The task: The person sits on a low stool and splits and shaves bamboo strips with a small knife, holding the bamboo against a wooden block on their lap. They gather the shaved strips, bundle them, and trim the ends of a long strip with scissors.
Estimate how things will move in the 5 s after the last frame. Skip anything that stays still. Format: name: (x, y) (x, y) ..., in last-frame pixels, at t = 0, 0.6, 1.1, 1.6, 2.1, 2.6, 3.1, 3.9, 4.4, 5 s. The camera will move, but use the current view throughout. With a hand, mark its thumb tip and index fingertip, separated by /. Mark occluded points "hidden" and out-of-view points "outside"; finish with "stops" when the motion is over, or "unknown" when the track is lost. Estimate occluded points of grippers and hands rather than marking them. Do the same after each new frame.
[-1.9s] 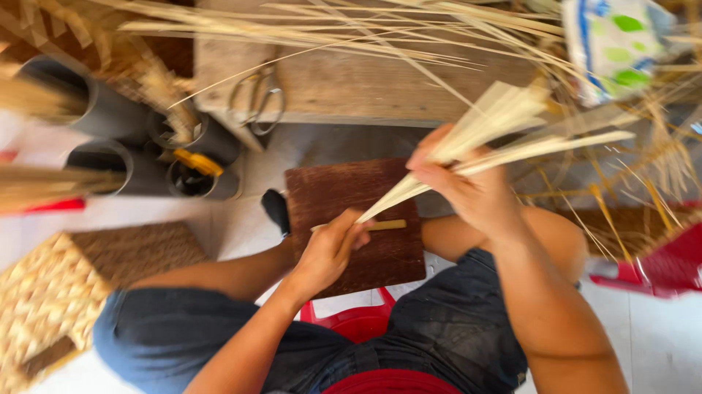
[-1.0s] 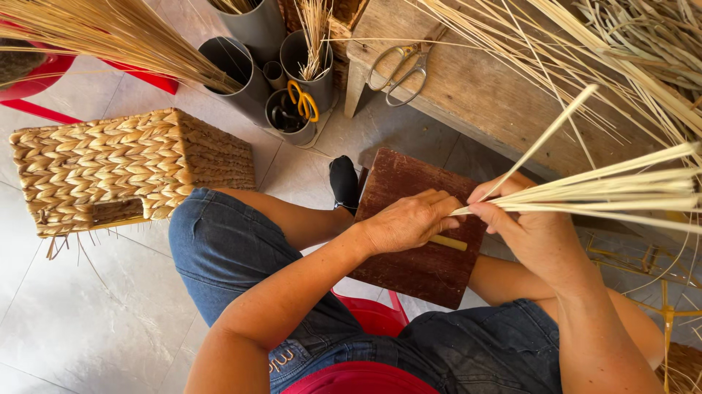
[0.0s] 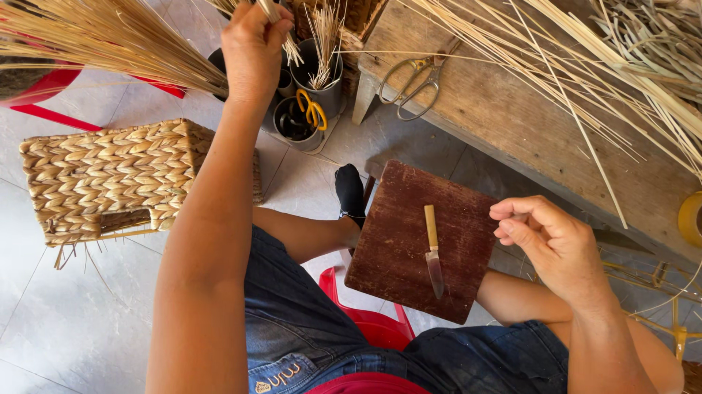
bundle of pale bamboo strips: (270, 13) (277, 31) (303, 61) (290, 28) (294, 24) (296, 22) (301, 38) (300, 39) (318, 46) (323, 47)
left hand: (288, 22)/(282, 18) (309, 67)/(305, 55) (312, 86)/(314, 46) (311, 40)/(307, 46) (311, 36)/(305, 34) (306, 18)/(304, 18) (294, 29)/(293, 24) (325, 67)/(275, 18) (313, 9)/(303, 14) (340, 65)/(342, 35)
right hand: (508, 223)/(500, 212) (492, 230)/(486, 213) (487, 227)/(481, 208) (485, 226)/(481, 209) (483, 227)/(479, 210) (482, 226)/(478, 210) (480, 225)/(476, 208) stops

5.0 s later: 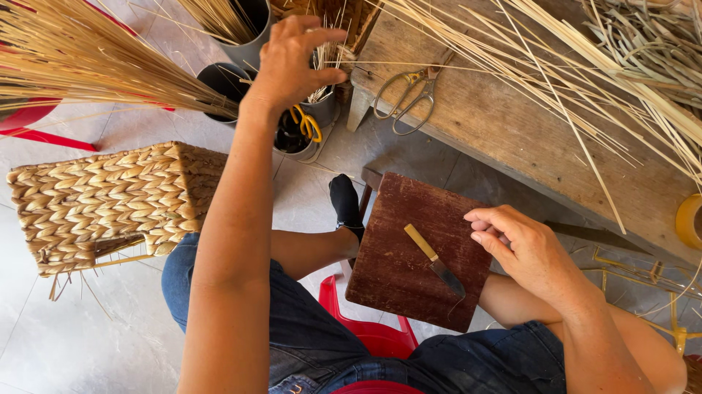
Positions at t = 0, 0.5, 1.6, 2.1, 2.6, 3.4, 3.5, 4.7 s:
bundle of pale bamboo strips: (315, 60) (298, 60) (290, 58) (288, 73) (293, 68) hidden hidden hidden
small knife with wooden handle: (434, 259) (434, 259) (434, 259) (434, 259) (432, 247) (460, 208) (515, 177) (563, 156)
long thin bamboo strip: (563, 107) (563, 107) (563, 107) (563, 107) (563, 107) (563, 107) (563, 107) (563, 151)
left hand: (333, 75)/(334, 45) (286, 41)/(275, 30) (301, 56)/(305, 61) (293, 88)/(266, 44) (361, 142)/(348, 112) (429, 208)/(445, 187) (447, 226)/(459, 206) (474, 250)/(502, 228)
right hand: (475, 237)/(470, 218) (475, 239)/(470, 220) (471, 246)/(467, 226) (468, 242)/(464, 223) (429, 257)/(440, 236) (460, 215)/(470, 215) (521, 190)/(521, 185) (535, 171)/(531, 169)

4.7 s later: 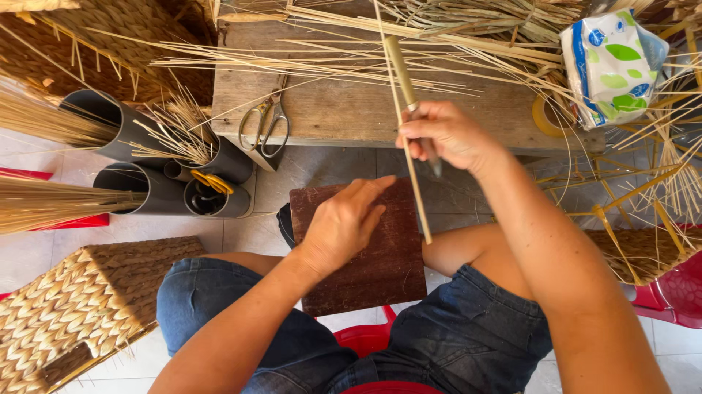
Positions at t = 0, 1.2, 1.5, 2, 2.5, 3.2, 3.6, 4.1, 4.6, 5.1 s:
small knife with wooden handle: (414, 107) (427, 294) (417, 307) (479, 353) outside outside outside outside outside outside
long thin bamboo strip: (397, 104) outside outside outside outside outside outside outside outside outside
left hand: (380, 214)/(390, 185) outside outside (417, 374)/(440, 361) outside/(436, 390) outside outside outside stops
right hand: (405, 129)/(404, 129) (434, 299)/(414, 289) (419, 329)/(408, 305) (482, 350)/(462, 318) outside/(452, 367) outside outside outside outside outside

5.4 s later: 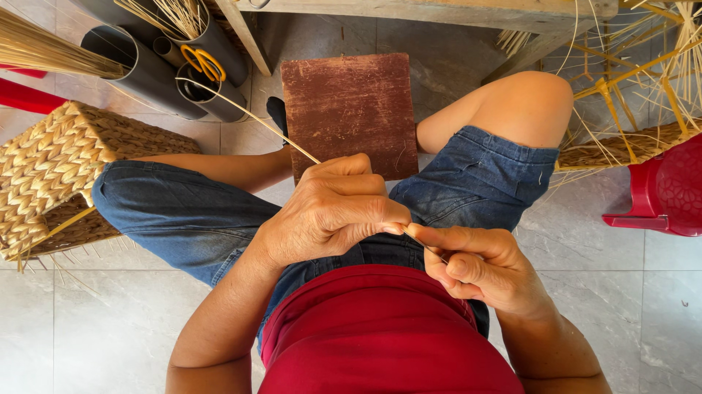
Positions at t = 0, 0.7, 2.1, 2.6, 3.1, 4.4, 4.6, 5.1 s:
small knife with wooden handle: (434, 252) (434, 253) hidden hidden (449, 154) (419, 221) (448, 227) (428, 229)
long thin bamboo strip: (314, 159) (314, 160) (297, 125) (300, 125) (307, 131) (295, 184) (284, 185) (287, 190)
left hand: (399, 237)/(403, 223) (405, 240)/(405, 224) (403, 173)/(410, 170) (414, 162)/(421, 152) (415, 174)/(416, 166) (401, 231)/(411, 215) (383, 223)/(386, 209) (384, 230)/(387, 223)

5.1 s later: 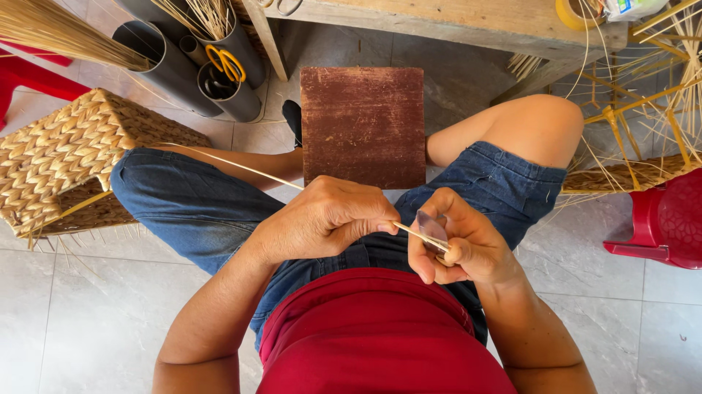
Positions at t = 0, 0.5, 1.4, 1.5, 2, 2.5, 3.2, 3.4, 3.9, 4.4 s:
small knife with wooden handle: (434, 236) (410, 223) hidden hidden hidden (567, 236) (492, 222) (475, 219) (498, 164) (434, 180)
long thin bamboo strip: (301, 188) (300, 186) (335, 198) (334, 201) (289, 229) (373, 232) (399, 204) (407, 199) (390, 161) (402, 160)
left hand: (391, 234)/(395, 227) (392, 234)/(405, 227) (403, 347)/(420, 340) (405, 354)/(423, 348) (401, 359)/(410, 340) (366, 241)/(370, 229) (383, 206)/(386, 198) (367, 186)/(372, 181) (373, 165)/(382, 162) (364, 160)/(368, 159)
right hand: (457, 247)/(420, 225) (421, 232)/(408, 219) (462, 369)/(433, 371) (467, 374)/(440, 375) (476, 390)/(450, 378) (603, 249)/(564, 225) (468, 240)/(443, 199) (500, 222)/(458, 192) (514, 166)/(478, 129) (443, 178)/(420, 152)

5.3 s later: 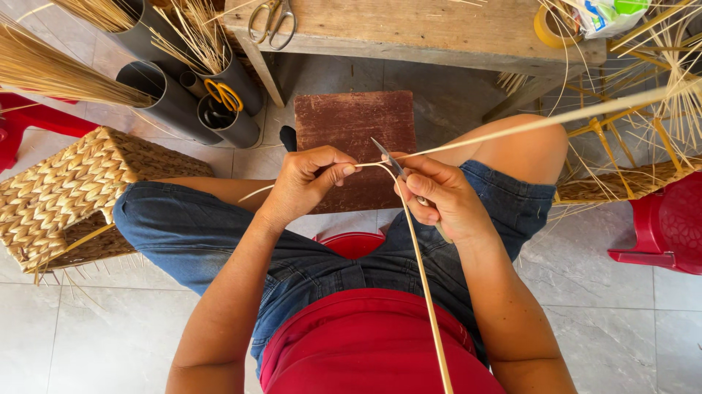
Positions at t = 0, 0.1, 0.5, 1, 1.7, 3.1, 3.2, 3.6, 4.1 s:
small knife with wooden handle: (408, 184) (412, 182) (413, 173) (406, 171) (393, 171) (402, 164) (400, 165) (393, 169) (397, 164)
long thin bamboo strip: (389, 165) (387, 161) (384, 154) (383, 153) (380, 150) (379, 143) stops
left hand: (353, 168)/(358, 166) (355, 165)/(357, 164) (368, 155)/(369, 157) (352, 157)/(351, 160) (361, 155)/(362, 153) (361, 144)/(362, 145) (358, 145)/(361, 146) (356, 150)/(358, 150) (359, 143)/(359, 145)
right hand: (415, 177)/(395, 156) (418, 172)/(399, 152) (416, 163)/(397, 139) (408, 159)/(391, 146) (393, 161)/(376, 147) (400, 147)/(384, 133) (397, 149)/(380, 136) (388, 155)/(371, 143) (392, 149)/(378, 139)

